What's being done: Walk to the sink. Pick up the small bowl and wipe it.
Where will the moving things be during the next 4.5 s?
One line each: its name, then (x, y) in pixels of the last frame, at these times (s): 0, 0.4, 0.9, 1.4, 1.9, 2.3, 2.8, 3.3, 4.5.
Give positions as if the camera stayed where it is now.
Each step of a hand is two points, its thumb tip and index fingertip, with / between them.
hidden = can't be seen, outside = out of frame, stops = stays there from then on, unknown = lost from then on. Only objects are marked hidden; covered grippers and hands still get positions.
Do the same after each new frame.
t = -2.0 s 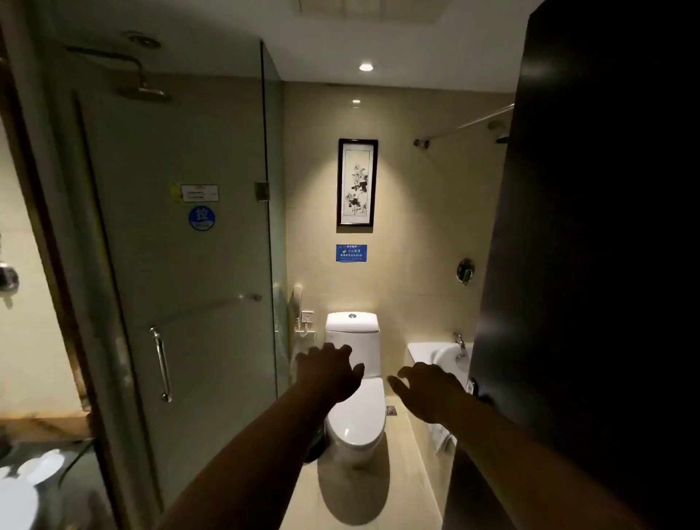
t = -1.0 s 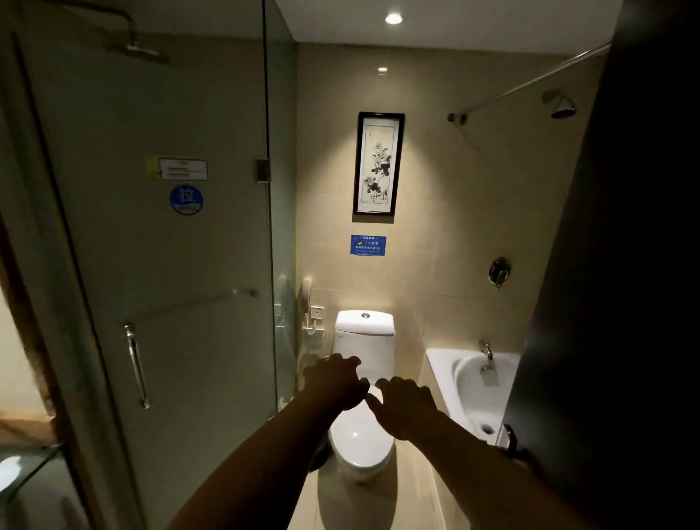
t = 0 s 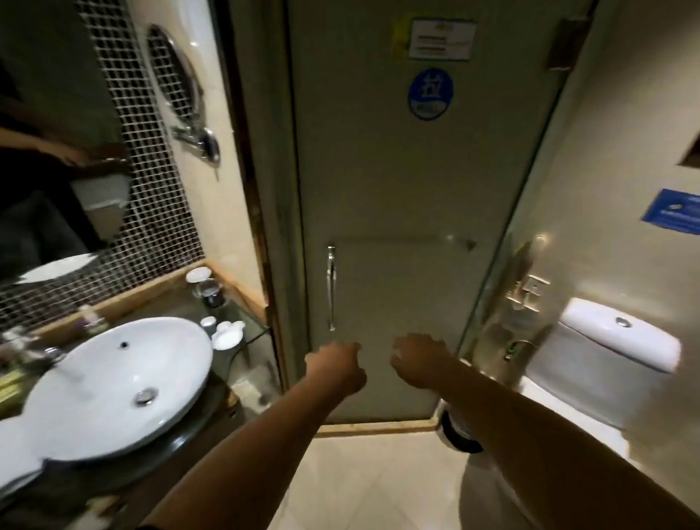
small white shell-shaped bowl: (226, 339) (226, 339) (226, 339) (226, 339) (226, 339) (226, 339) (226, 339) (225, 342) (70, 326)
left hand: (363, 371)/(360, 343) (231, 338)/(220, 330) (125, 353)/(113, 345) (125, 351)/(121, 346) (121, 359)/(118, 359) (176, 343)/(174, 340) (212, 337)/(211, 332) (211, 337)/(210, 330) (50, 387)/(40, 375)
right hand: (392, 356)/(396, 351) (252, 327)/(257, 323) (143, 342)/(149, 336) (142, 341)/(147, 337) (137, 340)/(139, 339) (195, 331)/(194, 332) (217, 340)/(224, 321) (228, 346)/(219, 329) (102, 321)/(58, 312)

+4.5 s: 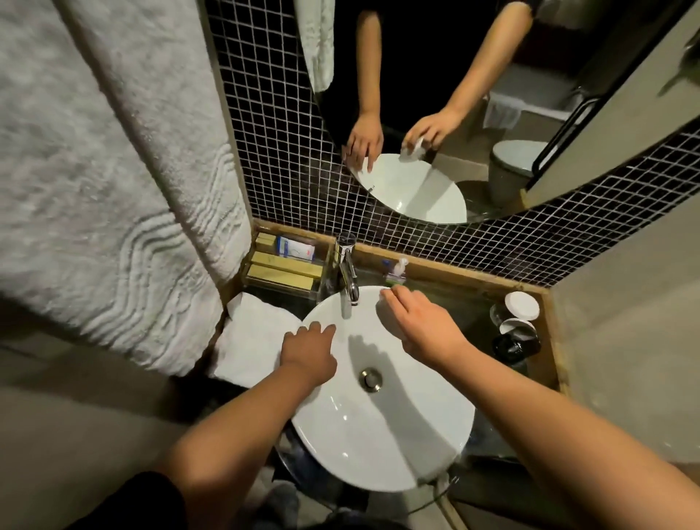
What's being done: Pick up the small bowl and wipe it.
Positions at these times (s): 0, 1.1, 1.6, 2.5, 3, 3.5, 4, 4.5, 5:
small white shell-shaped bowl: (387, 315) (347, 335) (342, 352) (330, 350) (344, 343) (344, 346) (336, 336) (343, 334) (345, 347)
folded white hand towel: (254, 341) (254, 341) (250, 332) (305, 336) (308, 326) (309, 327) (293, 315) (260, 334) (261, 324)
left hand: (328, 354)/(330, 323) (290, 342)/(285, 325) (278, 346)/(273, 314) (305, 359)/(322, 315) (326, 356)/(339, 315) (323, 341)/(338, 304) (305, 328)/(321, 291) (277, 344)/(277, 309) (270, 363)/(267, 325)
right hand: (415, 340)/(391, 294) (328, 360)/(356, 319) (354, 347)/(351, 340) (342, 352)/(327, 330) (342, 327)/(329, 322) (343, 314)/(327, 331) (348, 346)/(336, 319) (354, 351)/(348, 320) (360, 360)/(352, 329)

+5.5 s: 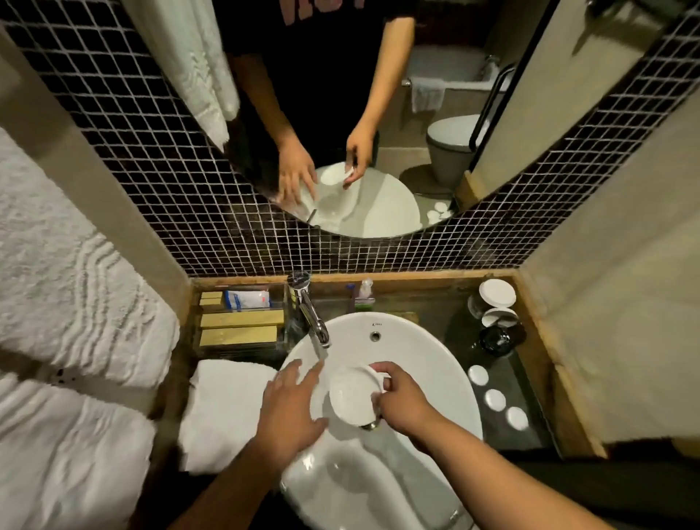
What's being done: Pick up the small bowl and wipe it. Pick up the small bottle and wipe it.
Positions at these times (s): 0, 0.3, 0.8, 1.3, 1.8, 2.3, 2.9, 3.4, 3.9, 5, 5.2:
small white shell-shaped bowl: (355, 394) (397, 376) (418, 336) (441, 325) (434, 326) (429, 328) (436, 320) stops
small white round bottle: (478, 375) (478, 375) (478, 375) hidden hidden hidden hidden hidden hidden (442, 318) (441, 318)
small white round bottle: (494, 400) (494, 400) (494, 400) (494, 400) (494, 400) (494, 400) (494, 400) (494, 400) (488, 397) (455, 331) (455, 326)
left hand: (333, 417)/(319, 357) (396, 411)/(401, 335) (433, 355)/(425, 299) (453, 335)/(446, 285) (446, 339)/(435, 307) (436, 334)/(430, 311) (449, 333)/(436, 296) (493, 397)/(497, 363) (481, 382)/(482, 374) (450, 319)/(439, 314) (447, 317)/(441, 310)
right hand: (381, 400)/(367, 374) (417, 374)/(405, 351) (434, 350)/(433, 293) (448, 324)/(451, 288) (446, 322)/(443, 302) (438, 332)/(439, 305) (448, 340)/(454, 305) (496, 404)/(511, 374) (479, 420)/(487, 392) (450, 334)/(454, 323) (449, 328)/(453, 320)

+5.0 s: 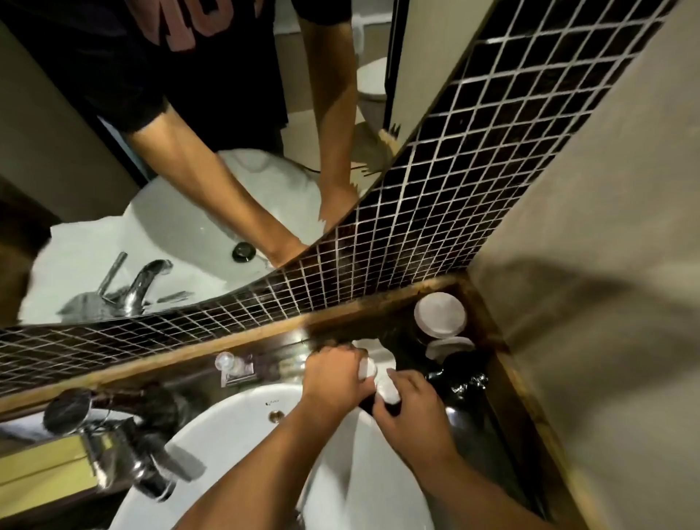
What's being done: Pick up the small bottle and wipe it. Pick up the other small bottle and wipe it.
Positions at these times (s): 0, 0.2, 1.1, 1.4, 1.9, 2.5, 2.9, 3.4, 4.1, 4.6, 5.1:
small white round bottle: (387, 389) (386, 381) (367, 366) (367, 366) (367, 366) hidden hidden hidden hidden hidden hidden
small white round bottle: hidden hidden (498, 504) (498, 504) (475, 501) (369, 371) (361, 368) stops
left hand: (377, 372)/(364, 361) (373, 369)/(365, 354) (365, 395)/(369, 373) (440, 472)/(441, 442) (466, 514)/(474, 467) (362, 381)/(361, 349) (356, 383)/(352, 350) (355, 381)/(356, 357) (354, 378)/(354, 352) (356, 375)/(358, 342) (359, 383)/(355, 349)
right hand: (379, 398)/(385, 374) (377, 387)/(383, 370) (399, 411)/(392, 393) (493, 514)/(493, 468) outside/(468, 522) (367, 388)/(378, 332) (366, 402)/(366, 352) (355, 375)/(360, 333) (354, 392)/(357, 350) (356, 381)/(351, 345) (355, 386)/(360, 341)

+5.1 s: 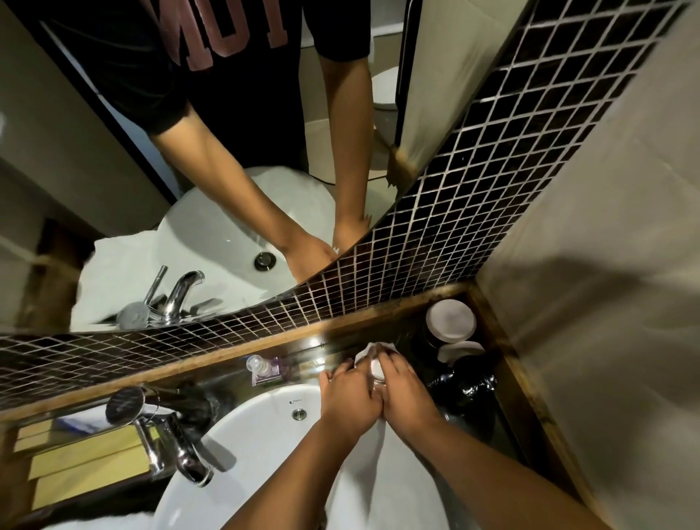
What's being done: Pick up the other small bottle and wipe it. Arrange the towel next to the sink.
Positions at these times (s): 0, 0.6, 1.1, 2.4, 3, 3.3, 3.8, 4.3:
left hand: (376, 384)/(371, 353) (375, 393)/(371, 358) (382, 386)/(362, 348) (374, 379)/(360, 339) (371, 386)/(360, 351) (360, 451)/(344, 407) outside outside
right hand: (372, 387)/(376, 345) (382, 393)/(392, 356) (378, 388)/(399, 349) (374, 384)/(393, 338) (377, 382)/(392, 342) (384, 427)/(400, 382) outside/(259, 497) outside

